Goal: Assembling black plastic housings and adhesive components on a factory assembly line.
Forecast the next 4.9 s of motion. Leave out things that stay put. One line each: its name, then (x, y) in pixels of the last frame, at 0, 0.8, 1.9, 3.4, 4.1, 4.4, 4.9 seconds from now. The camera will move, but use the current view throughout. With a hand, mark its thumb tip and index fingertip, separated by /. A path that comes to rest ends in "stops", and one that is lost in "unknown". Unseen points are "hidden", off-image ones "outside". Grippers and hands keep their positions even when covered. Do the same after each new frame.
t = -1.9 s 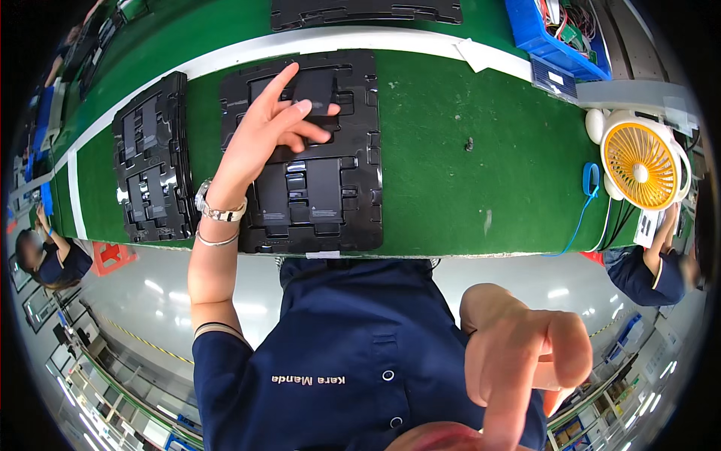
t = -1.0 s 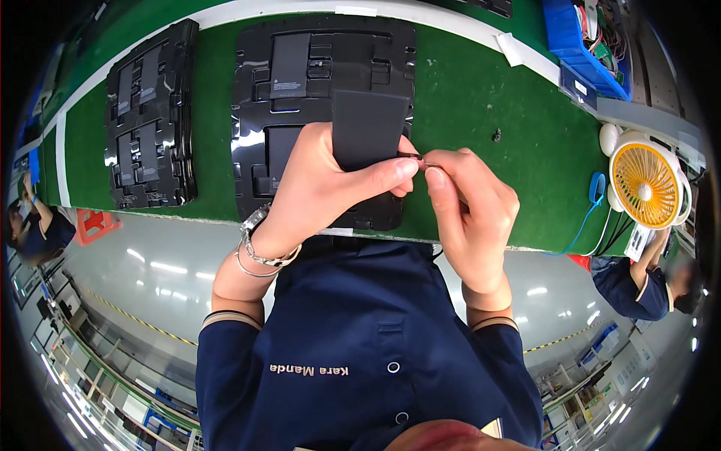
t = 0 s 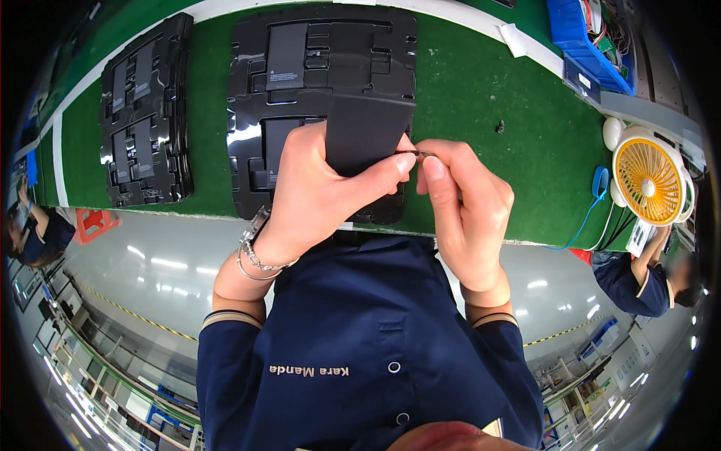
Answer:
flat black battery pack: (366, 133) (364, 137) (370, 143) (379, 141) (380, 144) (382, 146) (385, 152)
left hand: (402, 158)/(404, 155) (399, 162)/(397, 159) (404, 178)/(402, 175) (409, 168)/(407, 162) (408, 171)/(404, 163) stops
right hand: (427, 159)/(422, 155) (423, 165)/(419, 159) (417, 166)/(432, 178) (420, 164)/(432, 158) (422, 163)/(433, 157) (420, 164)/(430, 158) (421, 162)/(434, 165)

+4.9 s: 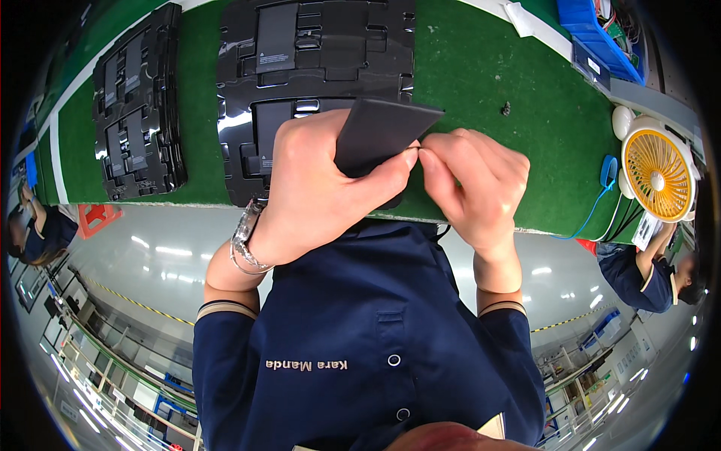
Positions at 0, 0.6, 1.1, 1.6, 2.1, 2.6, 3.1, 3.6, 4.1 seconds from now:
flat black battery pack: (381, 134) (346, 86) (340, 60) (344, 33) stops
flat black battery pack: hidden (351, 153) (351, 153) (351, 153) (351, 153) (342, 132) (330, 126) (321, 122) (331, 123)
small white pointed tool: hidden hidden hidden (512, 113) (484, 125) (448, 141) hidden hidden hidden
left hand: (405, 157)/(397, 143) (383, 102)/(388, 101) (353, 59)/(362, 49) (319, 40)/(314, 10) outside/(579, 392) (338, 176)/(347, 139) (337, 149)/(318, 84) (375, 168)/(386, 150) (376, 146)/(384, 139)
right hand: (420, 145)/(434, 148) (482, 120)/(482, 132) (511, 117)/(509, 133) (496, 105)/(519, 129) (505, 122)/(515, 140) (437, 136)/(442, 135) (427, 150)/(426, 150) (417, 165)/(417, 166) (406, 147)/(403, 148)

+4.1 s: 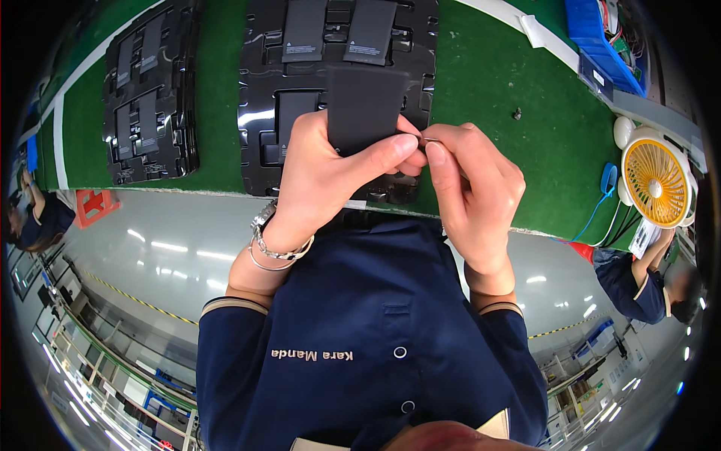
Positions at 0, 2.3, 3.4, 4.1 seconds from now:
flat black battery pack: (364, 112) (357, 115) (354, 117) (350, 118)
right hand: (431, 141)/(430, 141) (420, 137)/(417, 133) (419, 138)/(421, 131) (416, 140)/(414, 134)

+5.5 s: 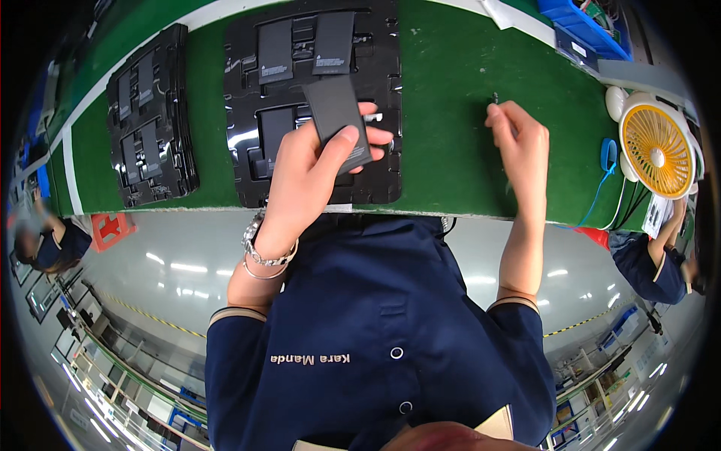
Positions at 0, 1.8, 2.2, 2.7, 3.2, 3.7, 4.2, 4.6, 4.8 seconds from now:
flat black battery pack: (339, 122) (337, 143) stops
flat black battery pack: (277, 135) (249, 106) (308, 43) (322, 50) (329, 62) stops
left hand: (350, 125)/(365, 112) (287, 147)/(293, 106) (341, 64)/(359, 42) (362, 66)/(370, 62) (374, 78)/(376, 78) (374, 79)/(374, 79) (374, 78)/(375, 80) stops
right hand: (489, 111)/(494, 125) (505, 63)/(513, 77) (426, 23)/(435, 23) (397, 65)/(395, 62) (391, 75)/(391, 73) stops

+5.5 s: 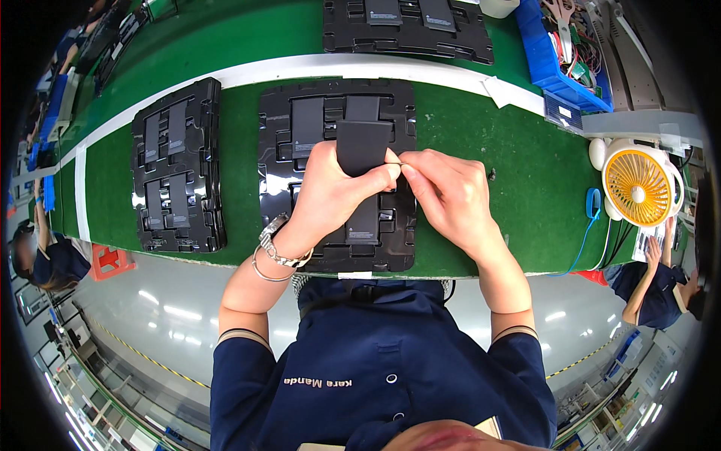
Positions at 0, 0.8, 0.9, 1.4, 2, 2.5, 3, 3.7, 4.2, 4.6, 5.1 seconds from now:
flat black battery pack: (363, 148) (371, 147) (358, 134) (362, 141) (369, 145) stops
left hand: (395, 169)/(395, 172) (403, 181)/(405, 183) (392, 161)/(396, 162) (394, 163)/(402, 161) (398, 160)/(405, 160) (404, 168)/(404, 165) (400, 167)/(398, 164) (399, 167)/(397, 167) (396, 169)/(396, 169) (395, 175)/(396, 175) (399, 171)/(401, 174)
right hand: (408, 170)/(407, 164) (410, 187)/(432, 193) (403, 202)/(423, 205) (508, 173)/(507, 181) (495, 173)/(516, 186) (459, 181)/(455, 179) (417, 169)/(413, 163) (413, 169)/(410, 164) (410, 174)/(408, 164) (414, 183)/(411, 169) (415, 180)/(411, 172)

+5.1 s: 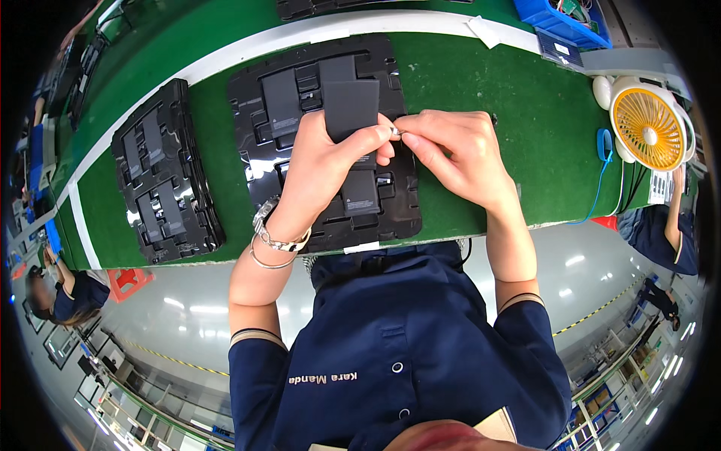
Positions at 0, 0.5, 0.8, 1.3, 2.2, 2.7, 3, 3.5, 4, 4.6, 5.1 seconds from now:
flat black battery pack: (351, 114) (349, 113) (349, 113) (350, 116) (346, 112) (347, 110) (344, 112) (345, 111) (347, 113) (455, 175) (423, 109)
small white pointed tool: hidden hidden hidden hidden hidden (512, 141) (510, 144) (507, 136) (511, 136) (501, 132) (543, 118)
left hand: (387, 131)/(390, 134) (383, 126)/(387, 126) (382, 128)/(385, 129) (384, 130)/(388, 135) (384, 128)/(386, 131) (384, 128)/(386, 129) (384, 130)/(386, 130) (385, 129)/(387, 127) (384, 131)/(388, 132) (438, 163)/(458, 159) (454, 124)/(449, 124)
right hand: (408, 138)/(402, 130) (406, 131)/(400, 120) (408, 136)/(402, 124) (408, 138)/(403, 132) (510, 149)/(507, 141) (507, 144)/(504, 126) (509, 158)/(506, 131) (506, 134)/(506, 129) (509, 133)/(510, 128) (508, 130)/(513, 126) (482, 45)/(496, 39)

